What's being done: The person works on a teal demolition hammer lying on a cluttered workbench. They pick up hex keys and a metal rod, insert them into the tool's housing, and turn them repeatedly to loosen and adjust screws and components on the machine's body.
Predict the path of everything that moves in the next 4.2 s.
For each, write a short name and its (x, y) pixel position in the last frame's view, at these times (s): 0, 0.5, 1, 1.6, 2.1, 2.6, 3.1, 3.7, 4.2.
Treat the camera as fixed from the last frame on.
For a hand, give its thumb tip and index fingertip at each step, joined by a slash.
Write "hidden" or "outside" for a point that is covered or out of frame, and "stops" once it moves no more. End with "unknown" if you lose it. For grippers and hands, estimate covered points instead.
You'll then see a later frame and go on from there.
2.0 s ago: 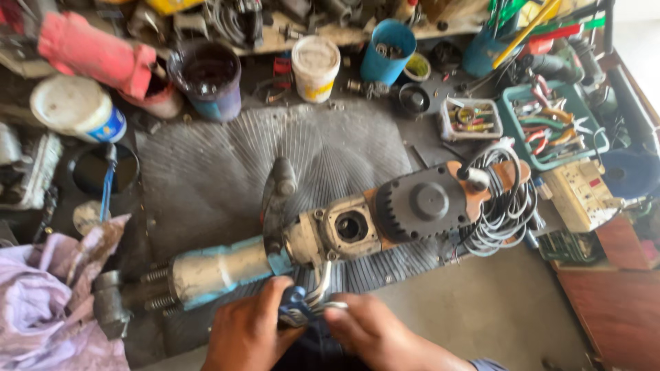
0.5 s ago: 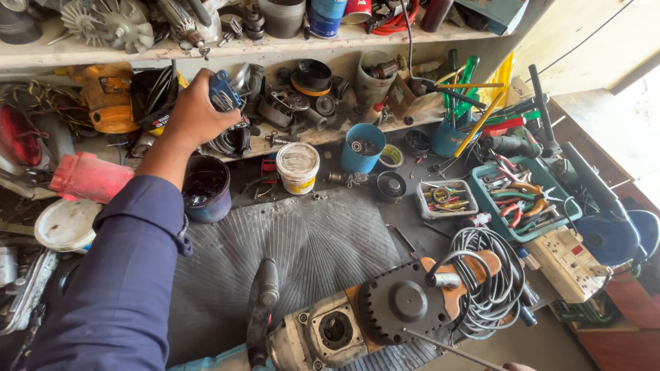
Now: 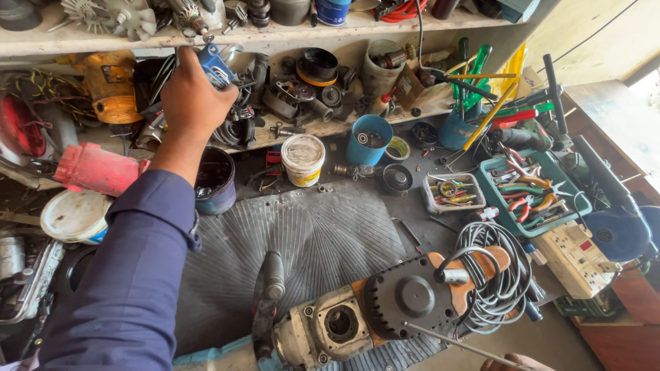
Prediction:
teal demolition hammer: (312, 331) (312, 331) (312, 331) (312, 331) (312, 331) (312, 331) (312, 331) (312, 331) (298, 310)
hex key set in blue holder: (214, 68) (219, 58) (228, 87) hidden hidden hidden hidden hidden hidden
long silver hex key: hidden (465, 338) outside outside outside (283, 367) (283, 369) (278, 362) outside
left hand: (237, 80)/(192, 42) (245, 77)/(188, 51) (363, 361)/(359, 309) outside outside/(275, 369) outside/(286, 366) outside/(289, 365) (278, 361)/(287, 361) outside

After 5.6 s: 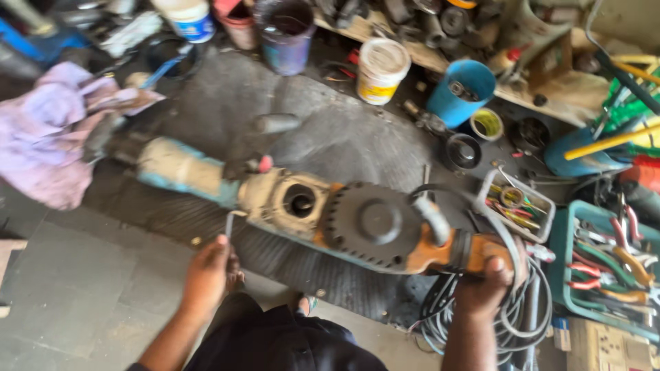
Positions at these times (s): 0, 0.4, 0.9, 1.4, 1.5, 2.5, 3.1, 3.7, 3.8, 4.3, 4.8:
teal demolition hammer: (284, 199) (275, 204) (266, 230) (289, 204) (290, 208) (255, 219) (255, 219) (254, 226) (250, 226) (257, 219) (250, 216)
long silver hex key: (228, 233) (223, 236) (215, 247) (237, 217) (237, 216) (215, 248) (214, 243) (201, 266) (201, 270) (202, 253) (204, 237)
left hand: (223, 233)/(235, 257) (210, 257)/(218, 273) (200, 275)/(202, 294) (235, 234)/(248, 211) (239, 233)/(247, 210) (225, 272)/(230, 249) (211, 220)/(227, 135) (235, 204)/(234, 165) (229, 210)/(226, 167) (234, 221)/(228, 166) (255, 155)/(245, 141)
right hand: (500, 263)/(491, 243) (508, 239)/(503, 227) (515, 204)/(493, 210) (482, 171)/(472, 183) (478, 169)/(473, 180) (353, 234)/(377, 218) (183, 315)/(195, 277) (190, 282)/(190, 281) (189, 282)/(194, 287) (184, 284)/(192, 283) (175, 291)/(181, 284)

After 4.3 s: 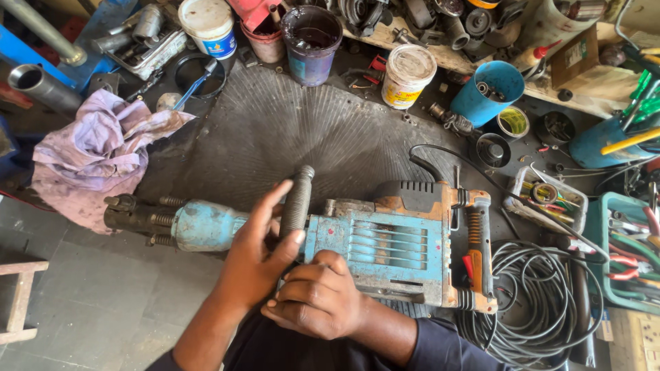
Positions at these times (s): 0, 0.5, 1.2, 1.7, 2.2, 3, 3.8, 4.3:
long silver hex key: (276, 273) (277, 257) (278, 275) (275, 285) (273, 279) (273, 274) (281, 271) hidden
left hand: (300, 240)/(287, 186) (314, 174)/(303, 161) (281, 243)/(298, 250) (282, 244)/(291, 248) (278, 245)/(290, 242) (273, 257)/(294, 250) (290, 275)/(309, 257) (287, 270)/(291, 272)
right hand: (264, 304)/(277, 304) (256, 312)/(265, 306) (324, 277)/(333, 233) (319, 274)/(331, 229) (322, 271)/(332, 228) (323, 270)/(334, 228) (284, 205)/(289, 203) (311, 205)/(300, 196)

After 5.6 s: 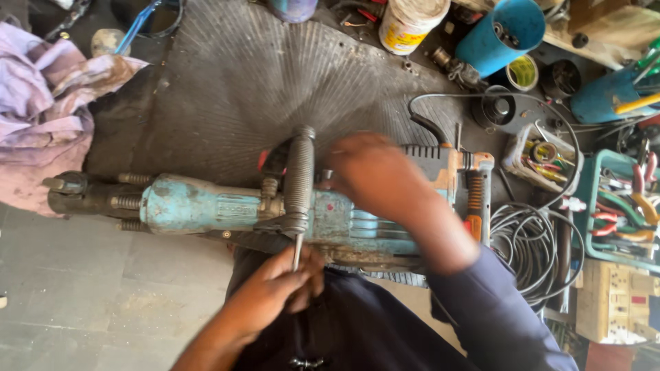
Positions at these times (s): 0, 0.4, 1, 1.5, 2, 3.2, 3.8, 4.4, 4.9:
teal demolition hammer: (322, 216) (300, 226) (311, 216) (313, 215) (314, 215) (319, 217) (316, 217) (312, 213) (312, 213)
long silver hex key: (297, 254) (276, 292) (274, 244) (273, 251) (275, 247) (272, 265) (279, 259) (282, 244) (282, 250)
left hand: (310, 273)/(322, 267) (274, 304)/(278, 301) (270, 248)/(279, 256) (272, 250)/(282, 260) (275, 247)/(282, 254) (271, 270)/(282, 292) (275, 265)/(289, 283) (242, 293)/(264, 288) (246, 276)/(274, 258)
right hand: (328, 187)/(330, 162) (286, 193)/(272, 181) (349, 245)/(346, 221) (348, 254)/(353, 215) (346, 256)/(352, 216) (336, 271)/(344, 193) (338, 271)/(349, 196) (269, 322)/(265, 302) (275, 325)/(271, 312)

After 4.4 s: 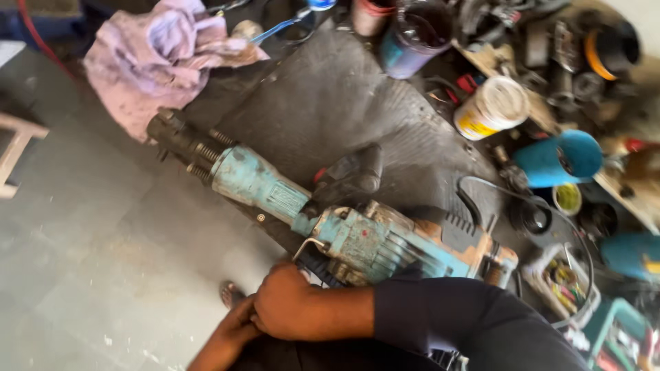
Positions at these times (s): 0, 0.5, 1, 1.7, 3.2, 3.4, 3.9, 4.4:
teal demolition hammer: (345, 236) (345, 236) (345, 236) (345, 236) (343, 221) (348, 228) stops
long silver hex key: (299, 253) (297, 258) (298, 262) (294, 268) (338, 189) (340, 194) (332, 200) (273, 225)
left hand: (247, 279)/(265, 285) (260, 265)/(286, 262) (261, 281)/(283, 284) (247, 292)/(268, 304) (271, 199)/(290, 173) (300, 224)/(305, 199) (315, 214)/(304, 212) (234, 212)/(242, 201)
right hand: (259, 317)/(262, 297) (260, 323)/(260, 311) (256, 327)/(257, 319) outside/(260, 351) (361, 154)/(372, 152) (360, 163)/(372, 160) (360, 277)/(380, 271) (294, 264)/(295, 252)

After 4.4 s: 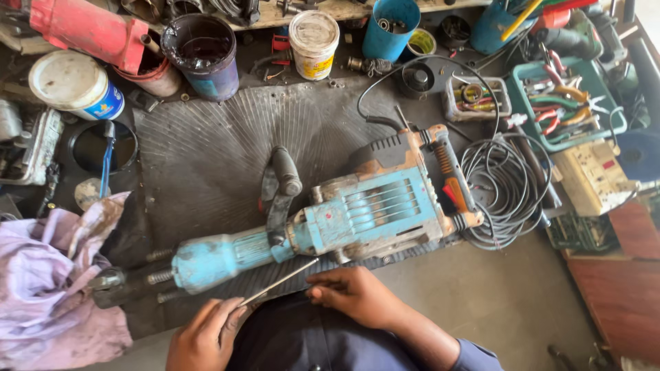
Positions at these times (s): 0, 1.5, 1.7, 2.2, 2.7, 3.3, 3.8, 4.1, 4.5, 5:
long silver hex key: (276, 283) (263, 278) (262, 280) (266, 283) (263, 282) (269, 281) (265, 281) (266, 285) (266, 282) (264, 287)
left hand: (242, 309)/(238, 297) (225, 300)/(227, 294) (225, 325)/(215, 292) (228, 313)/(223, 302) (220, 313)/(215, 282) (226, 295)/(242, 291) (220, 294)/(232, 275) (227, 317)/(223, 299) (230, 320)/(235, 300) (228, 313)/(225, 296)
right hand: (317, 290)/(310, 280) (285, 267)/(278, 266) (287, 266)/(280, 267) (286, 267)/(279, 271) (287, 264)/(280, 268) (285, 265)/(282, 264) (285, 265)/(279, 267) stops

